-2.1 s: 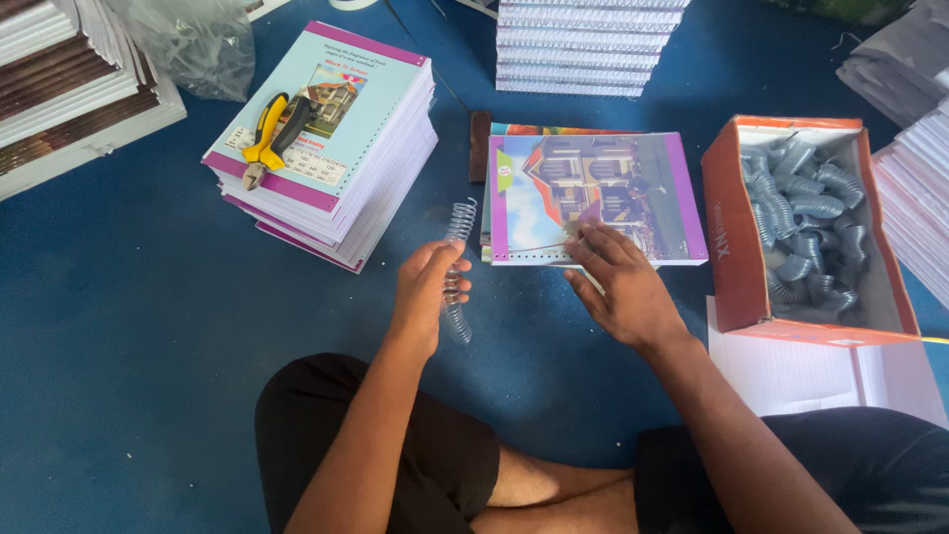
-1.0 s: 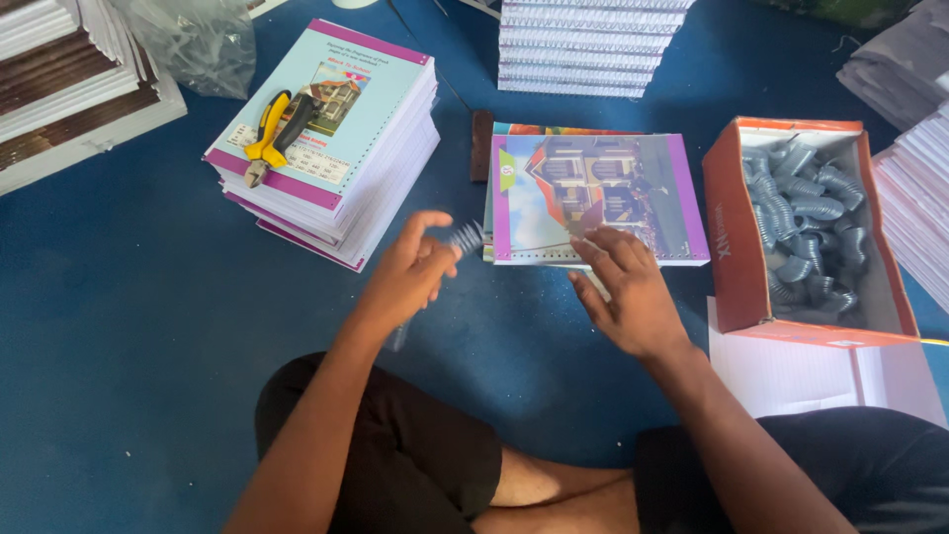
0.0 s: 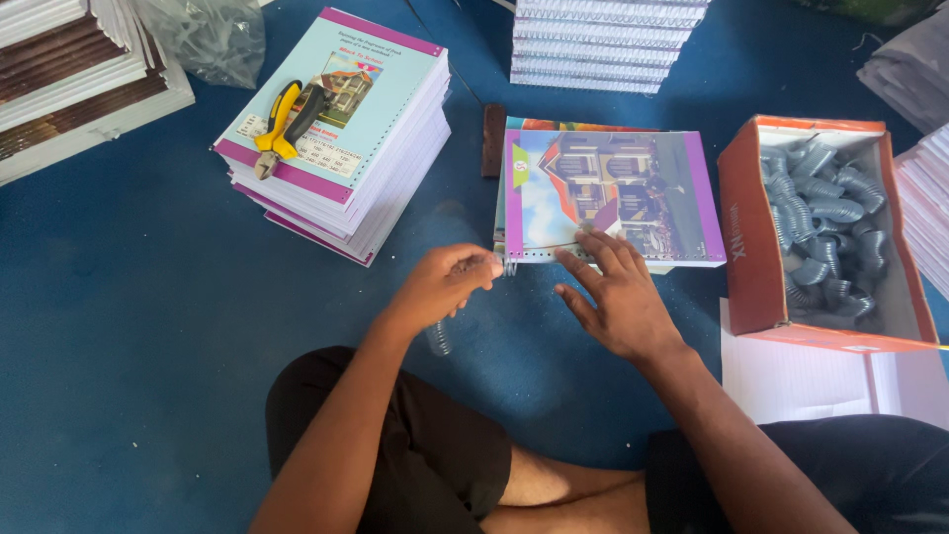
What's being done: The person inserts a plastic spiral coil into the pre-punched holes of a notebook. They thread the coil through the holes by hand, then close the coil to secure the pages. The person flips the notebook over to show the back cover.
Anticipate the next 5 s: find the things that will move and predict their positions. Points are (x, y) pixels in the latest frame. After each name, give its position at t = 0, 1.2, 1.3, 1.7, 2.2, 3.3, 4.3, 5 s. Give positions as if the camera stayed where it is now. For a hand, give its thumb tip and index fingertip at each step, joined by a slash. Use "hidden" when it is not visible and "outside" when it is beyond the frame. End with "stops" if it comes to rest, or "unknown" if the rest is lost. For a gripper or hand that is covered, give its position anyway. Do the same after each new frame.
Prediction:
left hand: (498, 268)/(499, 270) (489, 259)/(490, 266) (493, 259)/(492, 264) (496, 259)/(486, 275) (495, 255)/(502, 263) (492, 248)/(500, 264) (495, 241)/(499, 263) (481, 235)/(483, 261)
right hand: (559, 291)/(561, 252) (559, 292)/(560, 252) (558, 293)/(559, 252) (558, 291)/(559, 252) (547, 287)/(553, 263) (505, 269)/(500, 269) (504, 259)/(498, 273) (493, 265)/(495, 264)

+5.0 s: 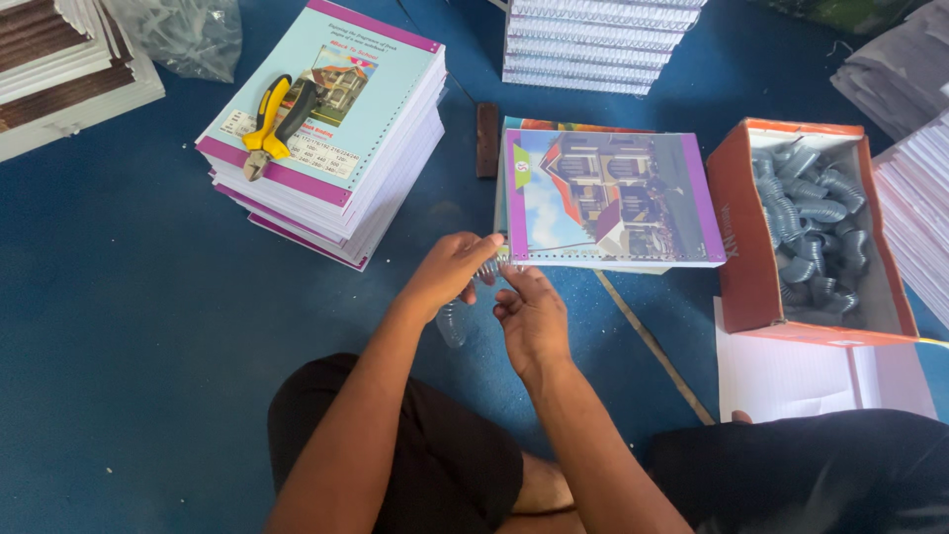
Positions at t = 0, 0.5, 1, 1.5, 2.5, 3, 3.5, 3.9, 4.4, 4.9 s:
left hand: (499, 237)/(496, 263) (504, 260)/(497, 268) (506, 266)/(499, 272) (506, 257)/(495, 277) (500, 276)/(491, 272) (501, 269)/(493, 270) (503, 262)/(500, 269) (504, 275)/(498, 254) stops
right hand: (510, 268)/(510, 266) (528, 258)/(510, 268) (527, 256)/(509, 266) (527, 258)/(513, 254) (533, 257)/(513, 263) (542, 254)/(518, 268) (539, 252)/(518, 253) (530, 249)/(518, 260) stops

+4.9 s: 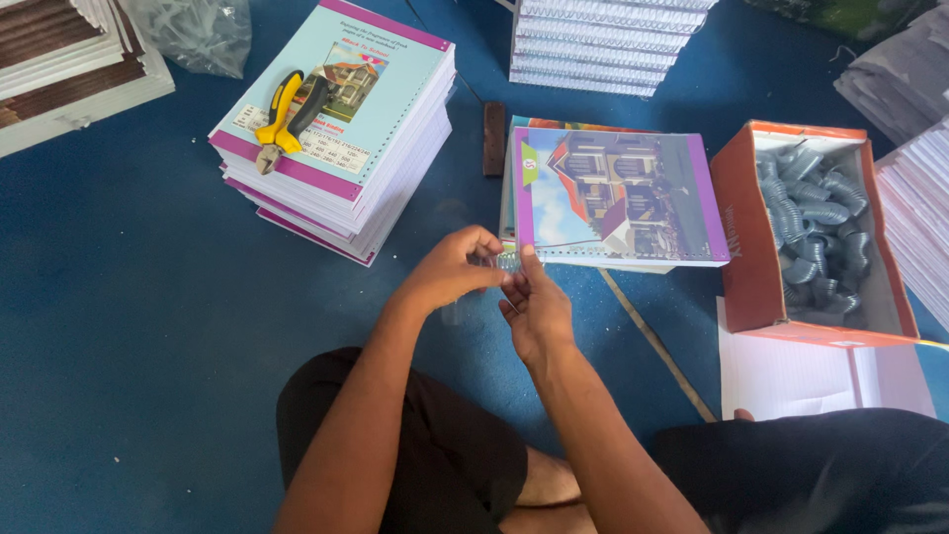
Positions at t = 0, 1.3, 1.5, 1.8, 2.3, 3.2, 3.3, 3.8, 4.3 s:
clear plastic spiral coil: (489, 264) (480, 274) (484, 265) (478, 270) (475, 280) (484, 265) (485, 268) stops
left hand: (510, 275)/(503, 257) (507, 252)/(497, 270) (512, 272)/(501, 259) (506, 253)/(499, 266) (507, 254)/(496, 274) (509, 272)/(499, 257) (508, 266)/(499, 268) stops
right hand: (530, 247)/(520, 271) (535, 253)/(529, 246) (537, 247)/(535, 256) (533, 255)/(527, 244) (540, 251)/(527, 259) (550, 246)/(526, 265) (553, 244)/(529, 264) (552, 248)/(531, 253) (549, 249)/(536, 250)

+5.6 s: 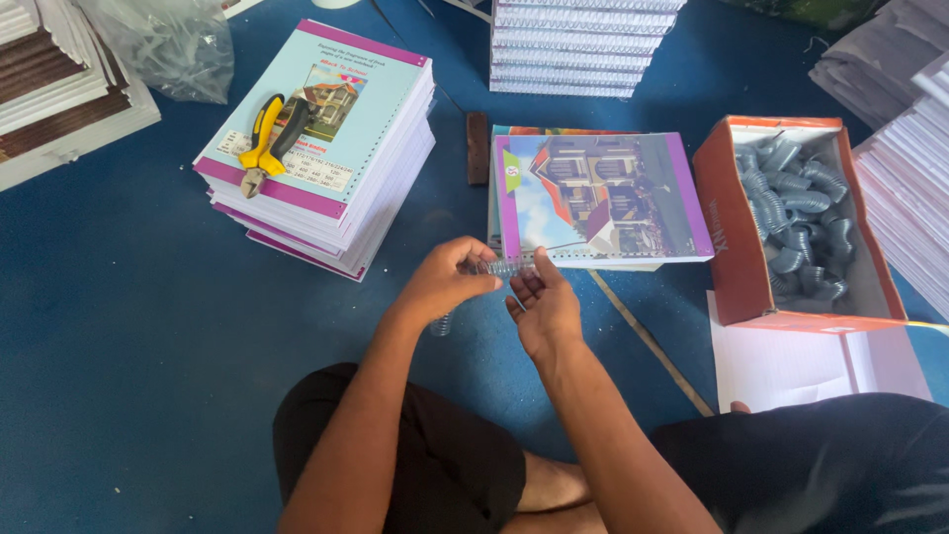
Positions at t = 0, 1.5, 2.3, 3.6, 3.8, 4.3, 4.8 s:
clear plastic spiral coil: (477, 270) (487, 275) (495, 280) (495, 275) (491, 278) stops
left hand: (499, 284)/(493, 261) (509, 286)/(502, 266) (520, 260)/(507, 242) (518, 264)/(499, 245) (509, 252)/(493, 247) (519, 265)/(499, 245) (517, 262)/(501, 251)
right hand: (544, 250)/(531, 262) (551, 272)/(545, 269) (557, 261)/(540, 262) (544, 253)/(536, 254) (539, 256)/(536, 257) (548, 257)/(533, 265) (563, 274)/(560, 274)

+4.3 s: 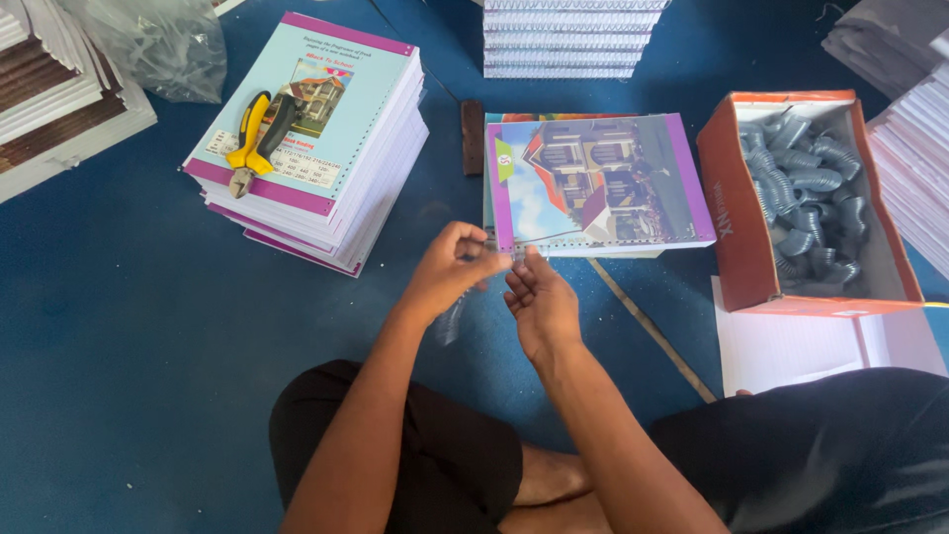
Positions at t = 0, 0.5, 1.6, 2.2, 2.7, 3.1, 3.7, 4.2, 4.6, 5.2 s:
left hand: (502, 259)/(485, 238) (500, 256)/(487, 244) (494, 249)/(487, 240) (496, 252)/(487, 234) (494, 250)/(487, 241) (496, 254)/(485, 239) (504, 239)/(508, 254) (503, 238)/(504, 255) (503, 259)/(485, 230) (502, 261)/(490, 239)
right hand: (534, 249)/(521, 258) (550, 266)/(547, 266) (555, 238)/(535, 255) (538, 243)/(523, 242) (522, 253)/(519, 241) (530, 249)/(519, 249) (536, 253)/(534, 261) (550, 260)/(548, 263) (555, 241)/(540, 247) (537, 247)/(537, 255)

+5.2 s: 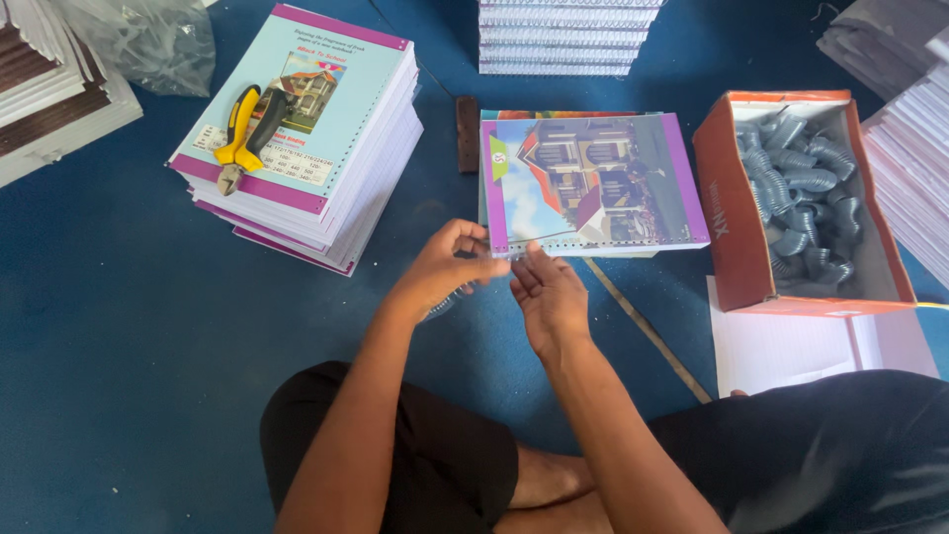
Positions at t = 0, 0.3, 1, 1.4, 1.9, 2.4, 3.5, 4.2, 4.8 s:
left hand: (501, 262)/(488, 239) (490, 242)/(479, 244) (507, 271)/(490, 233) (498, 253)/(486, 245) (499, 272)/(482, 235) (490, 239)/(481, 246) (500, 262)/(481, 236) (502, 256)/(486, 236) (496, 246)/(489, 241)
right hand: (536, 248)/(535, 255) (527, 249)/(528, 244) (531, 242)/(526, 257) (555, 265)/(548, 260) (564, 247)/(544, 252) (548, 245)/(536, 241) (534, 247)/(528, 251) (539, 250)/(532, 255) (569, 253)/(563, 250)

